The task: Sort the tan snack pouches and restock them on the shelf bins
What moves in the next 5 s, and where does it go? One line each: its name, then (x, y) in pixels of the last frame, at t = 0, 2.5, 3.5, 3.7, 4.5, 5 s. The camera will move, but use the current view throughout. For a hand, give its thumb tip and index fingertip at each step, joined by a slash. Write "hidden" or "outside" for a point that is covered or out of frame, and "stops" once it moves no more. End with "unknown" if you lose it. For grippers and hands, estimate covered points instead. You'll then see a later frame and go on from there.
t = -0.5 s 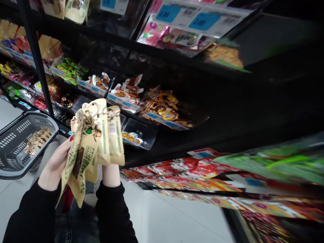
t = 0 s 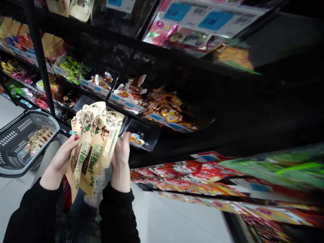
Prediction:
stack of tan snack pouches: (93, 145) hidden (70, 139) (72, 140) (86, 146) (83, 139)
tan snack pouch: hidden (101, 148) (120, 143) (122, 145) (106, 139) hidden
tan snack pouch: hidden hidden (65, 145) (62, 147) (79, 152) (81, 147)
right hand: (125, 130)/(106, 127) (97, 143)/(92, 138) (129, 140)/(127, 134) (127, 138)/(122, 134) (105, 132)/(96, 133) (84, 149)/(91, 149)

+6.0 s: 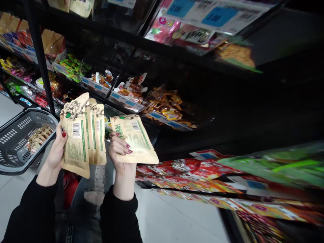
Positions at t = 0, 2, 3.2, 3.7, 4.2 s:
stack of tan snack pouches: (82, 135) (90, 142) (70, 128) (74, 131) (77, 132)
tan snack pouch: (76, 137) (87, 145) (95, 136) (106, 135) (133, 142)
left hand: (66, 130)/(66, 118) (86, 152)/(87, 133) (83, 135)/(83, 128) (80, 133)/(80, 126) (81, 134)/(80, 127)
right hand: (118, 134)/(123, 137) (114, 132)/(107, 125) (108, 135)/(110, 141) (119, 134)/(119, 140) (121, 136)/(121, 139)

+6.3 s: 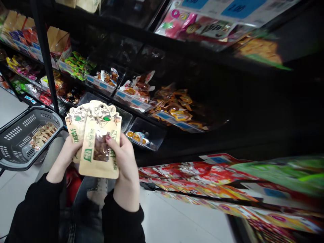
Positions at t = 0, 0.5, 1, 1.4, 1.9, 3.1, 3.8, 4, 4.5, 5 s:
stack of tan snack pouches: (77, 130) (87, 138) (91, 138) (88, 133) (83, 133) (83, 133) (73, 127) (73, 129) (86, 136) (91, 140)
tan snack pouch: (101, 140) (119, 140) (110, 138) hidden hidden hidden hidden hidden hidden hidden
tan snack pouch: (76, 131) (82, 139) (86, 139) (86, 135) (130, 135) (170, 144) (95, 131) (98, 130) (144, 133) (114, 132)
tan snack pouch: hidden hidden hidden hidden (83, 134) (83, 134) (83, 136) (84, 137) (84, 138) (85, 143)
left hand: (91, 141)/(90, 132) (81, 144)/(85, 131) (86, 144)/(87, 130) (91, 141)/(91, 131) (82, 132)/(83, 128) (82, 132)/(81, 128) (88, 135)/(85, 131) (86, 136)/(83, 133) (84, 138)/(83, 133) (82, 141)/(86, 131)
right hand: (107, 135)/(107, 129) (114, 136)/(118, 133) (114, 132)/(109, 135) (94, 141)/(99, 145) (143, 139)/(138, 140) (140, 140)/(145, 142) (88, 147)/(82, 141) (93, 142)/(110, 124) (131, 137)/(142, 137) (110, 138)/(102, 131)

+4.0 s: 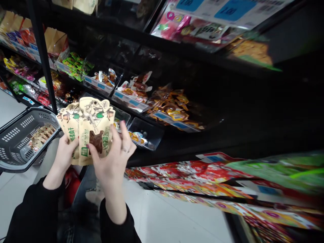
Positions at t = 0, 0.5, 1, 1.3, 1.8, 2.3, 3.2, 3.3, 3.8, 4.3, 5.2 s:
stack of tan snack pouches: (71, 130) (84, 137) (89, 140) (89, 142) (80, 135) (82, 137) (77, 135) (76, 135) (76, 135) (78, 135) (82, 136)
tan snack pouch: (96, 131) (141, 133) (112, 133) hidden hidden hidden hidden hidden hidden hidden hidden
tan snack pouch: (81, 137) (82, 139) (83, 144) (85, 145) (107, 139) (148, 134) (148, 144) (146, 143) (154, 131) (118, 127) (135, 124)
tan snack pouch: hidden hidden hidden hidden hidden (83, 139) (76, 137) (76, 137) (76, 137) (80, 137) (80, 140)
left hand: (84, 137)/(81, 134) (81, 139)/(81, 134) (80, 141)/(84, 132) (83, 141)/(84, 136) (84, 136)/(84, 133) (81, 133)/(79, 130) (75, 131)/(73, 128) (75, 131)/(72, 128) (74, 131)/(72, 127) (80, 132)/(76, 130) (75, 135)/(75, 131)
right hand: (91, 143)/(107, 125) (129, 138)/(139, 137) (108, 139)/(100, 131) (117, 140)/(114, 131) (118, 138)/(116, 146) (141, 146)/(139, 159) (125, 144)/(130, 148) (123, 143)/(129, 145) (131, 128)/(140, 131) (127, 134)/(123, 136) (132, 136)/(133, 138)

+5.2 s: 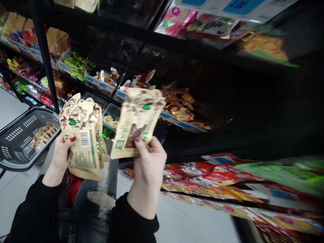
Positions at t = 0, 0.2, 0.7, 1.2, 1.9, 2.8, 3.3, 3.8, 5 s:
stack of tan snack pouches: (83, 136) (83, 139) (89, 143) (87, 138) (86, 134) (83, 132) (81, 129) (86, 135) (88, 137)
tan snack pouch: (137, 124) (124, 128) (106, 143) hidden hidden hidden hidden hidden hidden
tan snack pouch: (82, 140) (76, 145) (83, 147) (89, 142) (166, 148) (115, 134) (87, 141) (126, 134) hidden
left hand: (76, 135)/(76, 131) (69, 135)/(73, 132) (78, 138)/(81, 134) (87, 136)/(86, 134) (83, 135)/(82, 126) (87, 137)/(88, 130) (80, 132)/(83, 136) (79, 133)/(83, 128) (90, 140)/(86, 129)
right hand: (134, 136)/(135, 138) (125, 137)/(127, 140) (109, 140)/(103, 144) (103, 141)/(104, 150) (133, 139)/(139, 141) (121, 149)/(121, 143) (100, 144)/(100, 141) (135, 142)/(135, 151) (101, 144)/(105, 140)

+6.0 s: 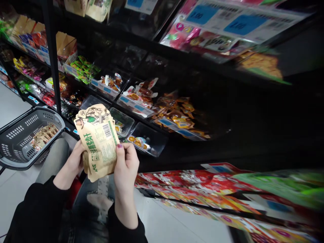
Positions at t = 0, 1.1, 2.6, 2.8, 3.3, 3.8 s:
stack of tan snack pouches: (95, 142) (83, 138) (84, 139) (84, 139) (80, 131) (87, 140)
tan snack pouch: (99, 142) (112, 137) (182, 141) (142, 133) (94, 139) (146, 133)
left hand: (90, 143)/(92, 139) (85, 135)/(84, 126) (81, 137)/(83, 128) (84, 136)/(83, 127) (87, 139)/(87, 132) (86, 140)/(85, 128)
right hand: (119, 144)/(116, 152) (117, 144)/(124, 140) (155, 149)/(148, 159) (152, 162)/(144, 160) (92, 151)/(101, 139) (131, 142)/(137, 142)

